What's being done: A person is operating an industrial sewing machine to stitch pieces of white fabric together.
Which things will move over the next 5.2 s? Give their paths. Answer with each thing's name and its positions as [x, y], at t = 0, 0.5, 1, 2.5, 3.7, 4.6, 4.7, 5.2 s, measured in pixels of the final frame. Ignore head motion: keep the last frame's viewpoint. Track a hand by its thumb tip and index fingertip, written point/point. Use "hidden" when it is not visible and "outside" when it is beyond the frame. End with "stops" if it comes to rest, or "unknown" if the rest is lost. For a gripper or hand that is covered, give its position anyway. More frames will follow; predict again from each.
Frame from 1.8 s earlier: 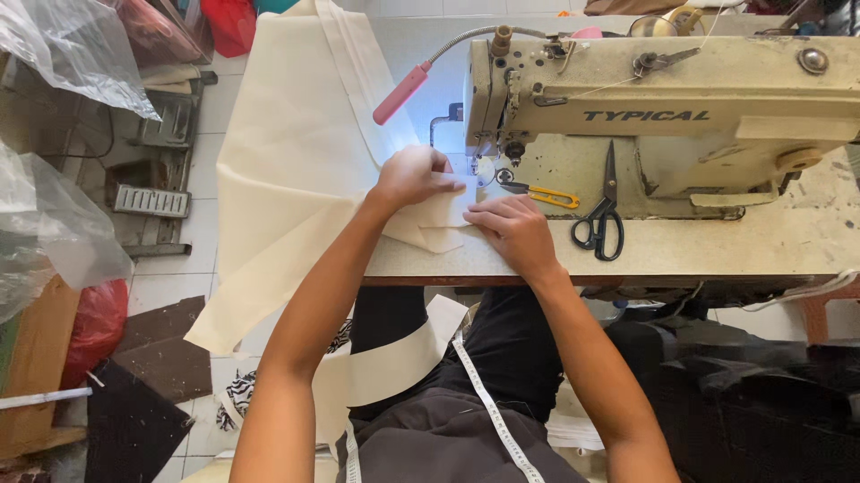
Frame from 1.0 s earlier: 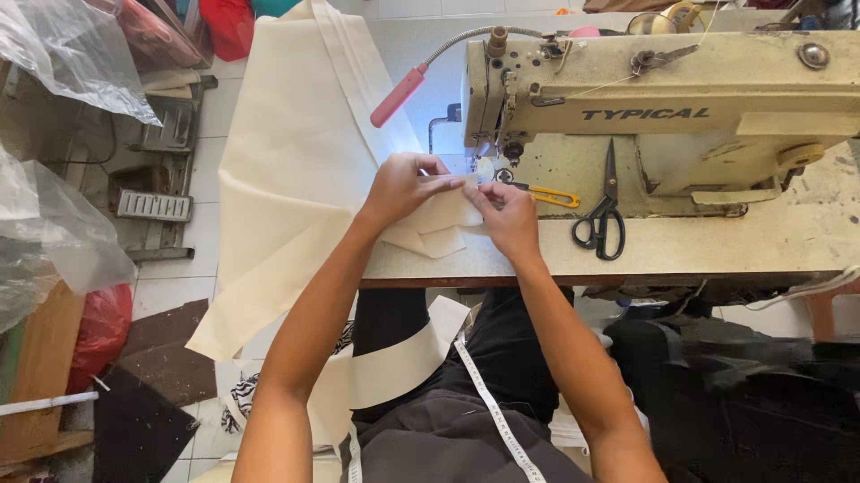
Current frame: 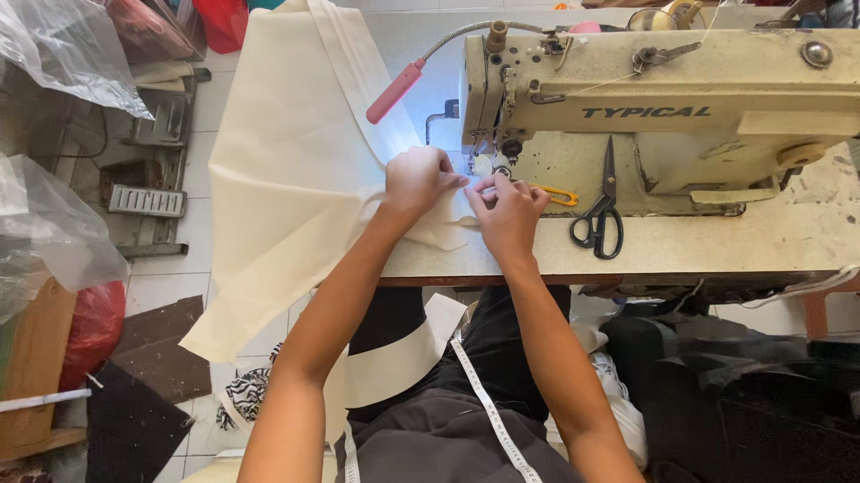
left hand: [458, 178]/[450, 178] [456, 172]/[447, 174] [457, 173]/[447, 173] [455, 171]/[447, 173] [452, 168]/[447, 171] [453, 169]/[447, 171] [452, 169]/[447, 171] [446, 160]/[445, 156]
right hand: [470, 191]/[479, 193] [470, 183]/[481, 180] [470, 180]/[486, 165] [472, 180]/[488, 165] [478, 185]/[486, 174] stops

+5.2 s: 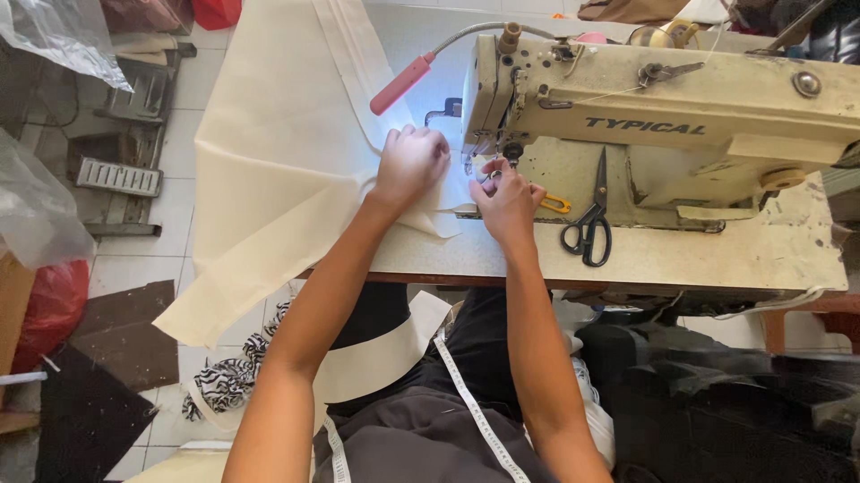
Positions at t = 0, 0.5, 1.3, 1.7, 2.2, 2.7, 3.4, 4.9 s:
left hand: [443, 156]/[443, 152] [463, 204]/[463, 192] [460, 193]/[459, 180] [456, 188]/[457, 182] [463, 190]/[464, 182] [457, 205]/[463, 202] [457, 206]/[465, 204] [461, 206]/[458, 208]
right hand: [471, 184]/[483, 175] [476, 179]/[486, 173] [479, 184]/[479, 181] [474, 188]/[476, 177] [476, 191]/[478, 188] [472, 202]/[471, 199] [469, 209]/[470, 203] [667, 212]/[680, 204]

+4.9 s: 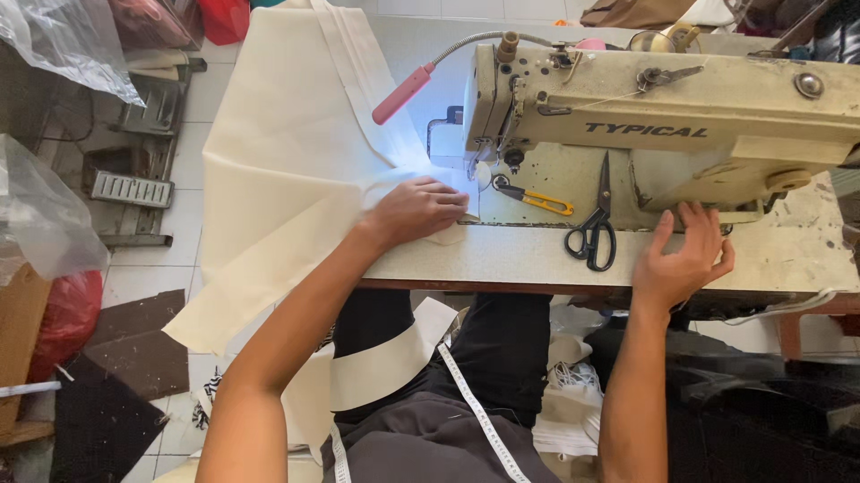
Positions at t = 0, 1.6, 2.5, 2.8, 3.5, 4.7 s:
left hand: [461, 213]/[458, 214] [458, 197]/[459, 193] [459, 194]/[462, 190] [457, 195]/[457, 198] [456, 189]/[458, 194] [457, 180]/[460, 180]
right hand: [669, 215]/[682, 207] [673, 218]/[676, 212] [473, 193]/[475, 184] [476, 199]/[476, 193] [479, 202]/[480, 194] [639, 198]/[646, 181]

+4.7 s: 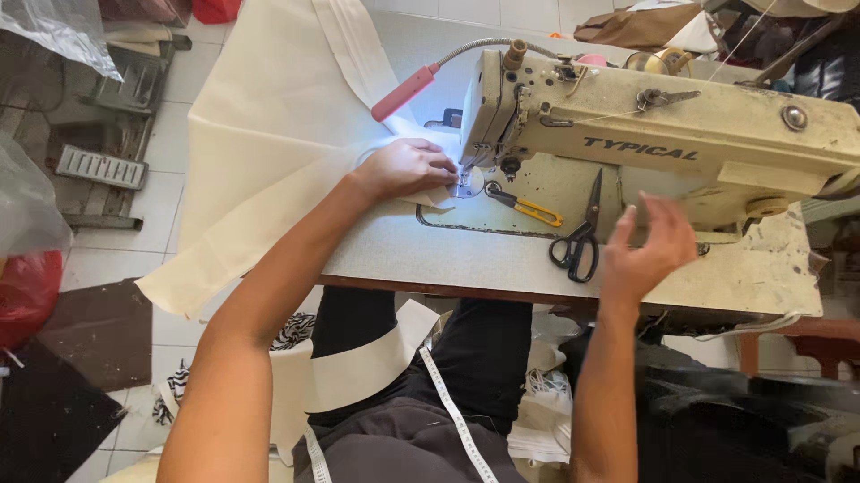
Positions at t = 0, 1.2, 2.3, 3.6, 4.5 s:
cream-white fabric piece: [293, 145] [296, 143] [303, 138] [251, 221] [250, 211]
yellow thread snips: [529, 208] [529, 208] [529, 208] [418, 220] [427, 204]
left hand: [448, 181]/[451, 182] [445, 189]/[456, 186] [414, 217]/[426, 211] [406, 223]/[408, 186] [406, 224]/[392, 187]
right hand: [626, 211]/[633, 195] [657, 226]/[670, 224] [745, 208]/[834, 187] [415, 221]/[427, 215] [427, 213]/[435, 201]

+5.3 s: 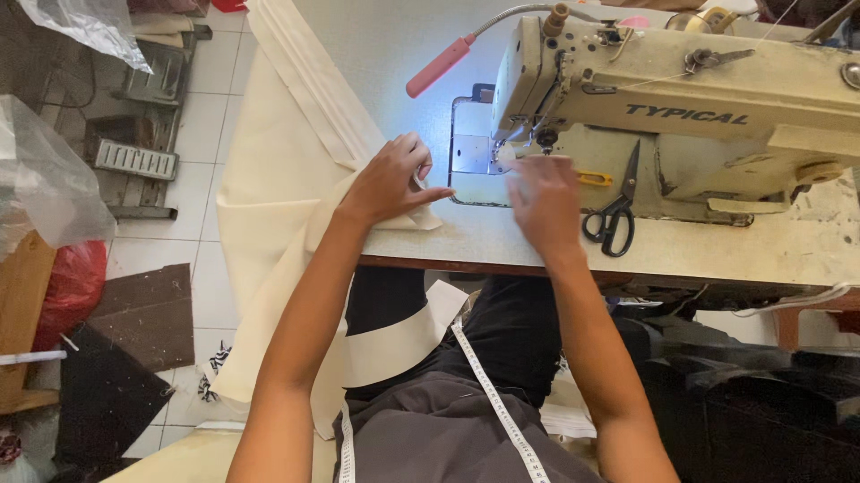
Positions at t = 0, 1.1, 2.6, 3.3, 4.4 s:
cream-white fabric piece: [302, 188] [308, 179] [320, 219] [329, 224] [397, 313]
left hand: [454, 191]/[420, 179] [453, 188]/[420, 177] [421, 154]/[440, 146] [331, 140]/[302, 106] [430, 225]/[424, 220]
right hand: [508, 179]/[510, 164] [817, 138]/[852, 128] [524, 380]/[482, 409] [400, 262]/[409, 243] [505, 268]/[491, 237]

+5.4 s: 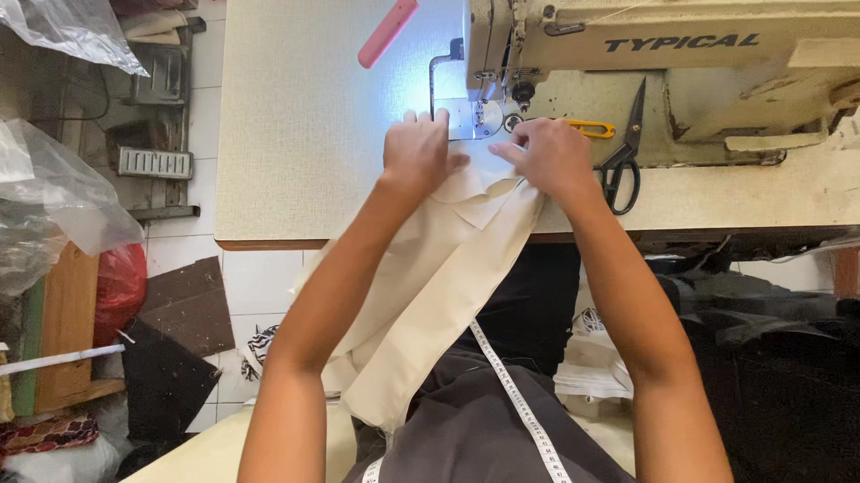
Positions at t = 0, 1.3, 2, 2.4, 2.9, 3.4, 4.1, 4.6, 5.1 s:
left hand: [460, 153]/[437, 140] [474, 199]/[479, 160] [483, 169]/[485, 128] [481, 167]/[484, 129] [489, 169]/[481, 126] [490, 168]/[484, 125] [480, 170]/[480, 141] [466, 144]/[479, 136] [471, 161]/[480, 159]
right hand: [495, 152]/[514, 161] [462, 176]/[491, 145] [460, 147]/[491, 117] [463, 146]/[491, 115] [699, 155]/[732, 139] [719, 168]/[723, 149] [489, 170]/[476, 145] [451, 200]/[468, 164] [467, 182]/[479, 173]

